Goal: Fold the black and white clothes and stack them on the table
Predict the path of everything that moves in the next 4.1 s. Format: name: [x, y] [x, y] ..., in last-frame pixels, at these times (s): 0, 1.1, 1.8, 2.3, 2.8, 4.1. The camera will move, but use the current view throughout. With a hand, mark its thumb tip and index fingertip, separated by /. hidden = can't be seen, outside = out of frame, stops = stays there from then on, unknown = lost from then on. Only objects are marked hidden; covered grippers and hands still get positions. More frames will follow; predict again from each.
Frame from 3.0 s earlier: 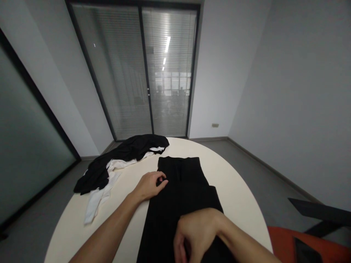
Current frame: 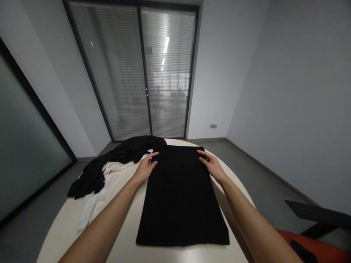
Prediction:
plain black shirt: [180, 196] [180, 205] stops
left hand: [158, 163]/[159, 154] [161, 171]/[159, 161] [165, 175]/[165, 167] [162, 172]/[160, 168] [164, 175]/[167, 167] [159, 173]/[161, 166]
right hand: [198, 159]/[196, 152] [187, 177]/[181, 164] [188, 179]/[184, 168] [194, 173]/[190, 168] [192, 174]/[180, 161] [197, 157]/[198, 154]

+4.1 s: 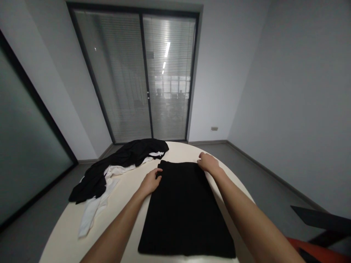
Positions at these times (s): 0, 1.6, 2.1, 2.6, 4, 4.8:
left hand: [161, 177]/[162, 170] [146, 239]/[156, 198] [145, 243]/[156, 224] [165, 206]/[167, 188] [169, 182]/[165, 173] [163, 175]/[158, 160]
right hand: [199, 160]/[200, 158] outside/[207, 211] [232, 262]/[215, 229] [195, 224]/[191, 208] [195, 174]/[198, 167] [198, 172]/[201, 168]

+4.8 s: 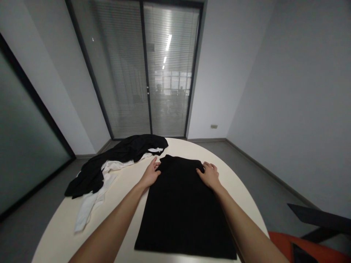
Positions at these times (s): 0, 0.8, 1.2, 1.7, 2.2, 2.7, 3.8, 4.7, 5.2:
plain black shirt: [182, 207] [183, 207] [183, 207] [185, 220] [184, 228] stops
left hand: [161, 171]/[157, 156] [160, 167]/[163, 158] [164, 162]/[162, 158] [151, 189]/[152, 181] [144, 240]/[148, 228] [170, 238]/[176, 194] [173, 217]/[181, 209] [174, 222]/[172, 231] [172, 250]/[180, 209]
right hand: [198, 169]/[201, 165] [199, 168]/[198, 165] [202, 168]/[201, 166] [212, 199]/[212, 189] [222, 250]/[210, 232] [193, 249]/[178, 196] [210, 252]/[193, 215] [201, 228]/[200, 224] [192, 235]/[187, 206]

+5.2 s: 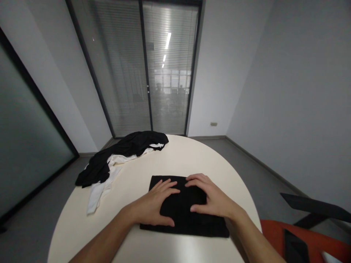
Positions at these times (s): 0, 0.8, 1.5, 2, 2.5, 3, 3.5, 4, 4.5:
plain black shirt: [184, 206] [183, 206] [183, 205] [186, 196] [183, 194] [182, 193] [184, 192] [183, 192] [195, 176]
left hand: [173, 225]/[180, 193] [160, 184]/[159, 172] [158, 181]/[157, 181] [167, 201]/[166, 196] [168, 206]/[176, 185] [168, 207]/[176, 187] [169, 203]/[177, 186] [170, 203]/[178, 185] [168, 193]/[171, 179]
right hand: [190, 213]/[186, 191] [197, 183]/[196, 177] [204, 181]/[200, 172] [181, 161]/[172, 149] [186, 161]/[196, 162] [186, 170]/[189, 174] [185, 170]/[192, 169] [182, 173]/[189, 168] [193, 162]/[198, 155]

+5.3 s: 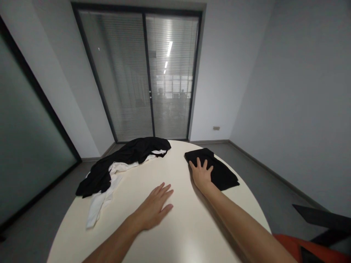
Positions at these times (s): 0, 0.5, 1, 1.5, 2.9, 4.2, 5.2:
plain black shirt: [212, 169] [216, 160] [218, 162] stops
black Nike T-shirt: [122, 155] [122, 155] [122, 155] [122, 155] [126, 155] [184, 204] [198, 200]
left hand: [171, 207]/[174, 192] [171, 207]/[175, 192] [171, 207]/[174, 192] [147, 182]/[146, 173] [127, 170]/[129, 169] [160, 191]/[162, 182] [168, 193]/[167, 179]
right hand: [195, 171]/[191, 161] [197, 163]/[196, 156] [199, 160]/[203, 152] [213, 164]/[221, 161] unknown

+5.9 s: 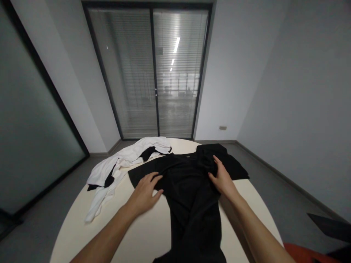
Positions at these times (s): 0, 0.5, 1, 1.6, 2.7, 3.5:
black Nike T-shirt: [192, 199] [181, 203] [180, 204] [176, 203] [168, 189] [170, 192]
left hand: [160, 190]/[162, 177] [142, 173]/[145, 170] [161, 189]/[166, 183] [160, 184]/[164, 185] [145, 171]/[144, 163] [166, 199]/[171, 190]
right hand: [209, 171]/[214, 156] [220, 165]/[218, 156] [192, 193]/[187, 186] [194, 181]/[192, 183] [207, 172]/[204, 172] [199, 186]/[196, 183]

